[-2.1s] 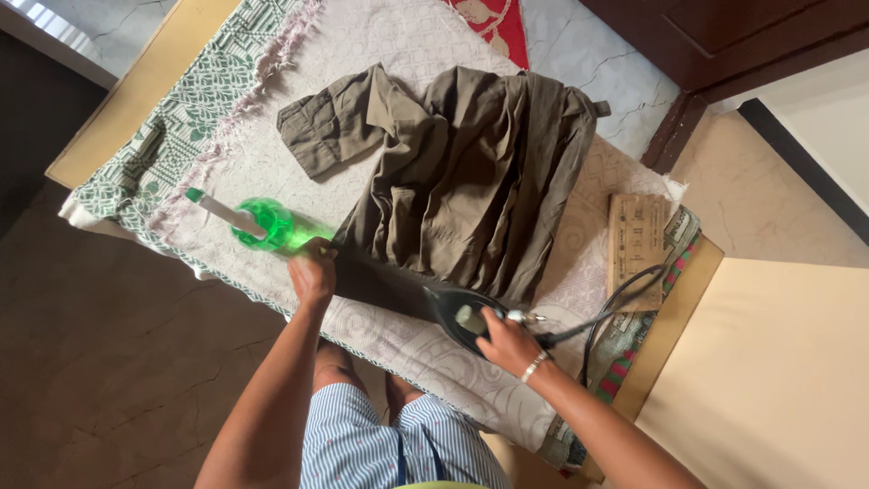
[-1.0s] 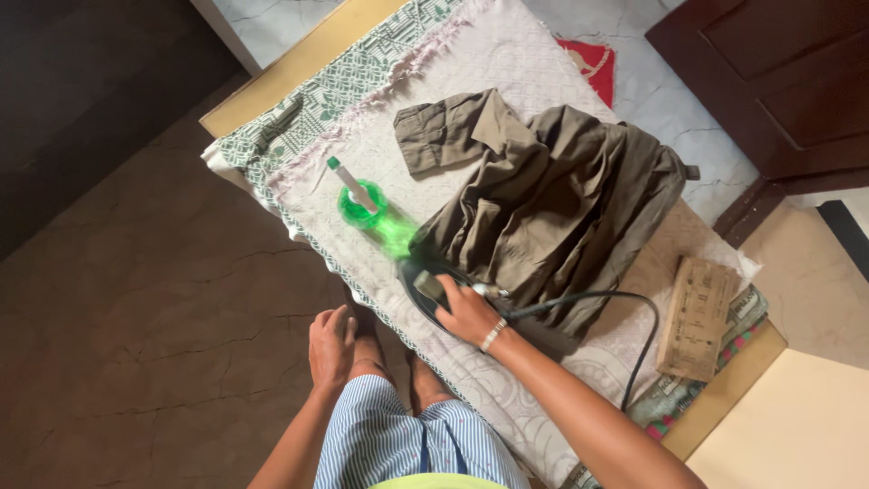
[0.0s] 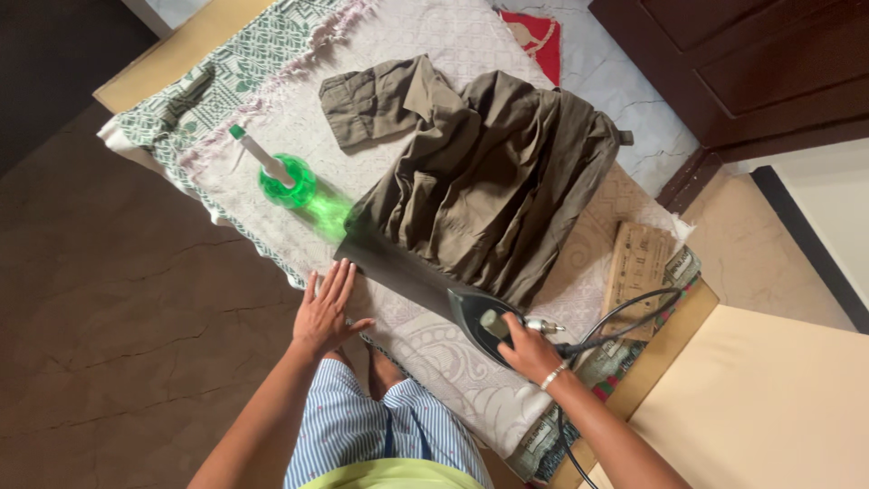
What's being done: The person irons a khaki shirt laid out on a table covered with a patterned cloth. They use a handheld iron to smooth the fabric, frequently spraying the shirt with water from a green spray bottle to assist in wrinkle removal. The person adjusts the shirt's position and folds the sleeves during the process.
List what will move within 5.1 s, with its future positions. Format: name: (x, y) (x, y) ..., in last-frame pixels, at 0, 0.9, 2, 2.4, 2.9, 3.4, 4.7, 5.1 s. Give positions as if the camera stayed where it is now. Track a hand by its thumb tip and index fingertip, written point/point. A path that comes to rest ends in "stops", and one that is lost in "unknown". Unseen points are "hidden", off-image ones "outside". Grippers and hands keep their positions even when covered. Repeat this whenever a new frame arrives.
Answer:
black and silver clothes iron: (497, 329) (371, 266) (516, 357) (497, 346) (374, 251) (448, 286) (655, 321) (650, 319)
khaki shirt: (475, 187) (475, 187) (475, 187) (475, 187) (475, 187) (475, 187) (480, 210) (473, 205)
left hand: (374, 325)/(351, 264) (349, 339)/(323, 288) (361, 341)/(350, 286) (360, 337)/(346, 287) (357, 340)/(339, 292) (357, 332)/(340, 283) (334, 265)/(316, 259) (330, 255)/(326, 261)
right hand: (501, 343)/(507, 316) (384, 281)/(384, 254) (525, 375)/(525, 348) (501, 356)/(503, 332) (370, 268)/(373, 234) (451, 305)/(450, 276) (653, 320)/(666, 316) (651, 319)/(677, 311)

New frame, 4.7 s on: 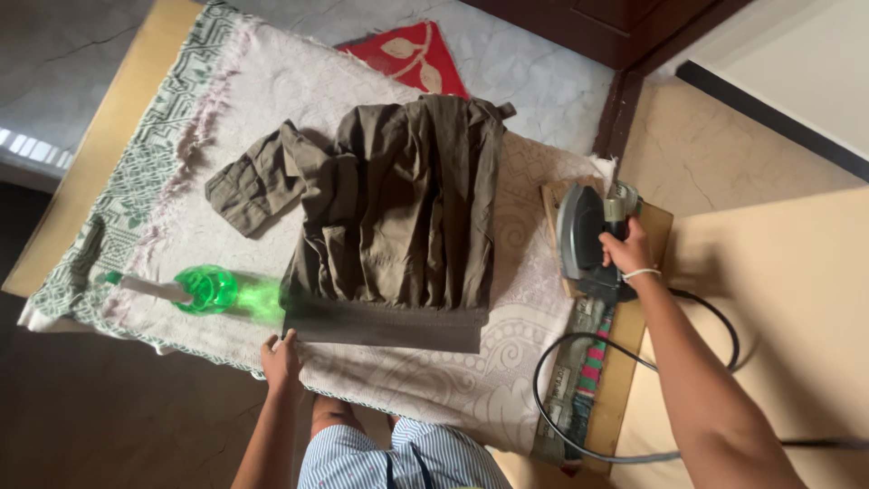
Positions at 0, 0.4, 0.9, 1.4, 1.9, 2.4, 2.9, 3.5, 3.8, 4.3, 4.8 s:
left hand: (294, 333)/(280, 335) (291, 325)/(293, 331) (278, 342)/(290, 315) (283, 308)/(283, 305) (301, 317)/(300, 304) (408, 361)/(399, 313) (406, 355)/(401, 314) (322, 327)/(297, 293) (407, 366)/(399, 325) (384, 349)/(376, 310) (379, 346)/(370, 306)
right hand: (602, 238)/(612, 228) (600, 238)/(620, 218) (468, 360)/(463, 331) (474, 336)/(474, 331) (474, 321)/(478, 319) (476, 321)/(480, 321) (402, 371)/(404, 331) (405, 370)/(407, 328) (410, 370)/(413, 327) (472, 332)/(499, 297) (596, 231)/(605, 229)

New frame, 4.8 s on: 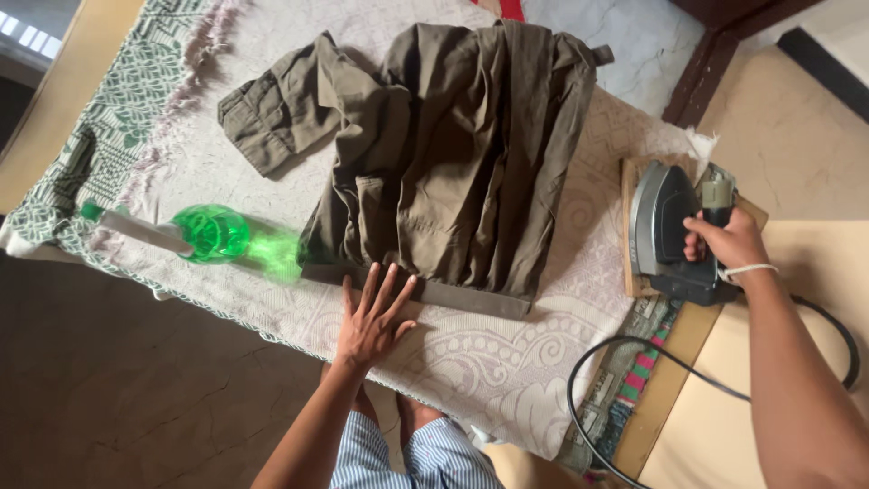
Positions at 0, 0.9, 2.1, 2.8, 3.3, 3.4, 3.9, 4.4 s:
black and silver clothes iron: (682, 231) (499, 327) (343, 298) (468, 324) (541, 327) (548, 327) (643, 313) (676, 219)
left hand: (417, 322)/(411, 276) (360, 306)/(357, 267) (292, 317)/(293, 319) (322, 274)/(308, 278) (322, 269)/(309, 277) (323, 268)/(309, 276) (323, 268)/(301, 267) (354, 256)/(328, 222)
right hand: (688, 220)/(699, 218) (515, 347)/(515, 321) (351, 318)/(361, 291) (480, 343)/(484, 319) (552, 346)/(556, 319) (561, 345)/(564, 320) (656, 303)/(663, 312) (692, 203)/(721, 202)

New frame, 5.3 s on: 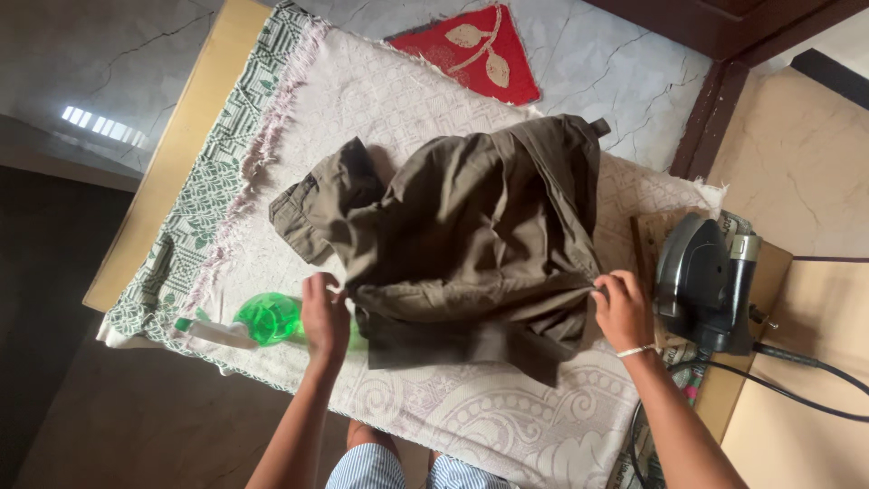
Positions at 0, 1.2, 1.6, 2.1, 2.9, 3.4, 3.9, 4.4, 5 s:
khaki shirt: (468, 251) (547, 250) (683, 326) (737, 361) (682, 306) (564, 220) (521, 234) (435, 155) (462, 178)
left hand: (345, 288)/(336, 283) (388, 208)/(395, 193) (404, 199)/(414, 172) (480, 208)/(445, 173) (396, 23)/outside outside (370, 28)/(388, 25) outside (607, 44)/(605, 28)
right hand: (593, 293)/(599, 283) (735, 230)/(766, 223) outside outside outside outside (773, 259)/(755, 258) (622, 252)/(615, 250) (519, 341)/(514, 338)

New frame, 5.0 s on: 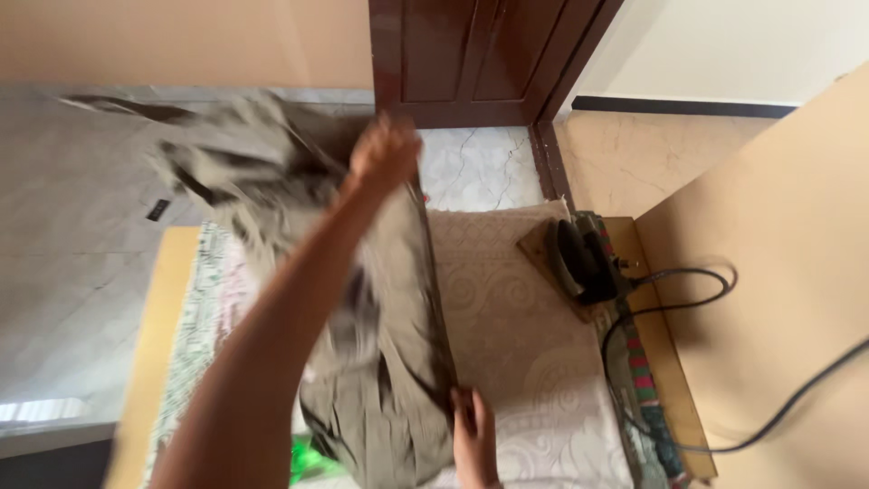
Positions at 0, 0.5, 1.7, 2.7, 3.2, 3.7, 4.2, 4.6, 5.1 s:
khaki shirt: (353, 285) (372, 305) (391, 343) (348, 107) (404, 284) (398, 296) (389, 300) (383, 294) (385, 294)
left hand: (409, 154)/(404, 145) (470, 255)/(475, 246) outside/(466, 462) (61, 142)/(52, 130) (325, 417)/(322, 420) (338, 450)/(335, 456) (384, 362)/(356, 356) (365, 342)/(352, 316) (378, 389)/(351, 368)
right hand: (456, 394)/(456, 394) (499, 422)/(506, 426) (481, 293)/(460, 292) unknown

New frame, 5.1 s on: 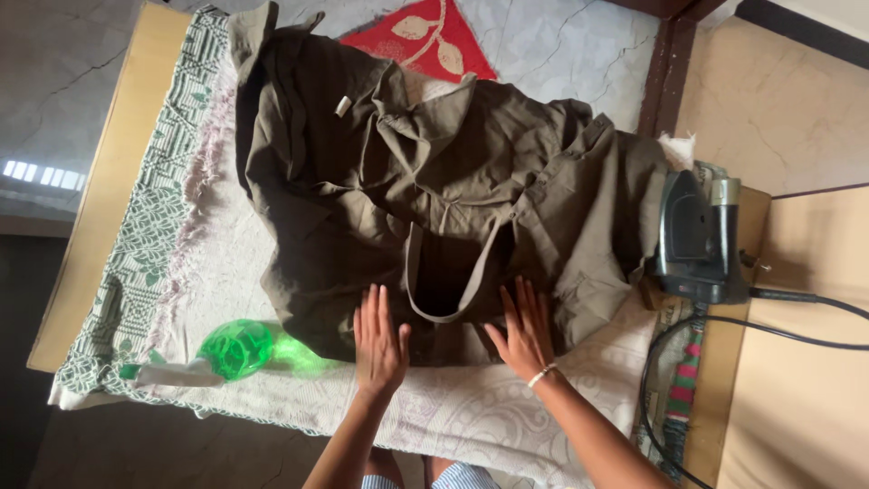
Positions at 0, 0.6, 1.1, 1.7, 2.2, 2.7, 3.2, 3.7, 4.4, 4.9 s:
khaki shirt: (437, 211) (437, 211) (437, 211) (437, 211) (445, 240) stops
left hand: (405, 322)/(381, 290) (364, 336)/(338, 307) (427, 353)/(409, 317) (362, 362)/(341, 326) (327, 379)/(336, 348) (384, 400)/(385, 358) (374, 358)/(350, 325) (429, 386)/(414, 346) (369, 368)/(344, 333) (388, 376)/(367, 333)
right hand: (491, 327)/(506, 289) (532, 336)/(555, 303) (506, 325)/(497, 300) (537, 373)/(538, 344) (570, 393)/(546, 378) (514, 389)/(500, 375) (481, 401)/(452, 382) (494, 357)/(494, 331) (526, 389)/(519, 345) (510, 395)/(488, 364)

